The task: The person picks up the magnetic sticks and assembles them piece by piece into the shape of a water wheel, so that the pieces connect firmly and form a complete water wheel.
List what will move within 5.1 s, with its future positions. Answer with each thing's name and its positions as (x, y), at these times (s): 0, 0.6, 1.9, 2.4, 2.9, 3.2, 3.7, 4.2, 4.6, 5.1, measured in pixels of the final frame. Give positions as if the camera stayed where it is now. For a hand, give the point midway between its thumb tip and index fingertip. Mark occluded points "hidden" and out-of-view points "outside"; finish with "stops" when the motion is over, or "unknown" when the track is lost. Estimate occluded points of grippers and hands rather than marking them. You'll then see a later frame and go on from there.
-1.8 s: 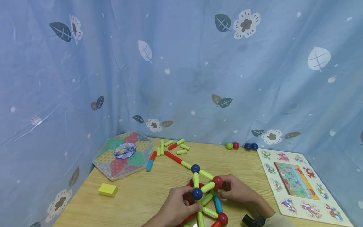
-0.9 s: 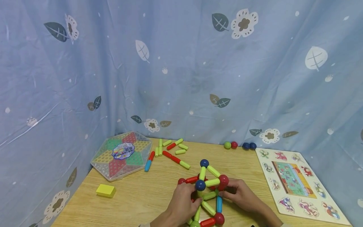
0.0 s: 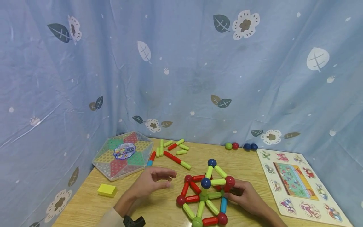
light blue magnetic stick: (150, 163) (150, 164) (172, 168) (189, 173) (190, 173) (191, 175) stops
dark blue magnetic ball: (254, 147) (254, 147) (254, 147) (254, 147) (254, 147) (254, 147) (254, 147) (254, 147) (255, 148) (240, 148)
left hand: (174, 179) (151, 166) (173, 168) (191, 175) (192, 178) (193, 179) stops
right hand: (225, 193) (225, 193) (225, 193) (225, 193) (242, 180) (266, 164) (265, 148) (258, 142) (257, 147) (244, 148)

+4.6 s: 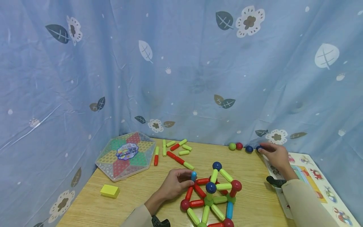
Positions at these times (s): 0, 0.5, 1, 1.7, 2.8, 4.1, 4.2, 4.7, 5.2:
magnetic stick-and-ball water wheel: (211, 199) (211, 199) (211, 199) (211, 199) (217, 205) (221, 204) stops
light blue magnetic stick: (193, 177) (194, 178) (195, 180) (198, 186) (197, 189) (196, 195) stops
dark blue magnetic ball: (259, 149) (243, 149) (207, 170) (196, 184) (199, 192) stops
left hand: (196, 180) (196, 182) (198, 184) (201, 189) (200, 193) (188, 165) (188, 165) stops
right hand: (261, 147) (248, 149) (212, 165) (200, 180) unknown

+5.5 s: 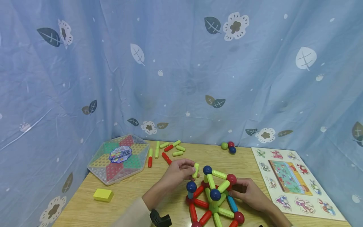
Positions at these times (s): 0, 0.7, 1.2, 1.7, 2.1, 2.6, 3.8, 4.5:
light blue magnetic stick: (191, 195) (191, 195) (191, 195) (192, 193) (196, 181) (207, 179) stops
lime green magnetic stick: (196, 170) (200, 177) (201, 178) (221, 173) stops
lime green magnetic stick: (151, 152) (151, 152) (151, 152) (151, 152) (151, 152) (151, 152) (151, 152) (152, 160)
left hand: (196, 168) (203, 175) (195, 173) (195, 200) (197, 186) (197, 180) (156, 165) (151, 175)

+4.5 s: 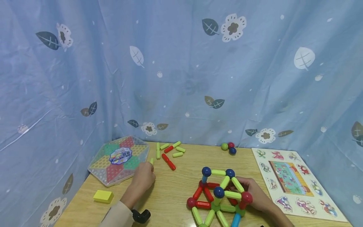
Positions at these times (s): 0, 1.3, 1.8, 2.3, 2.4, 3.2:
left hand: (150, 176) (210, 178) (210, 174) (212, 177) (213, 178) (202, 208)

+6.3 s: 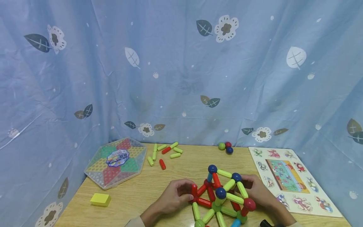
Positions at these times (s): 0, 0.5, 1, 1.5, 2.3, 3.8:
dark blue magnetic ball: (230, 150) (230, 150) (229, 150) (229, 146) (197, 179) (196, 184)
right hand: (236, 184) (240, 152) (233, 148) (232, 146) (198, 179) (239, 187)

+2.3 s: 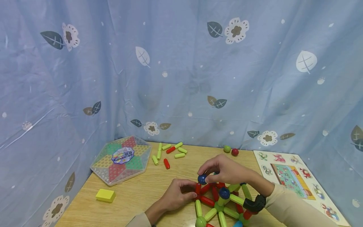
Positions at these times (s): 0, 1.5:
right hand: (203, 179) (243, 189)

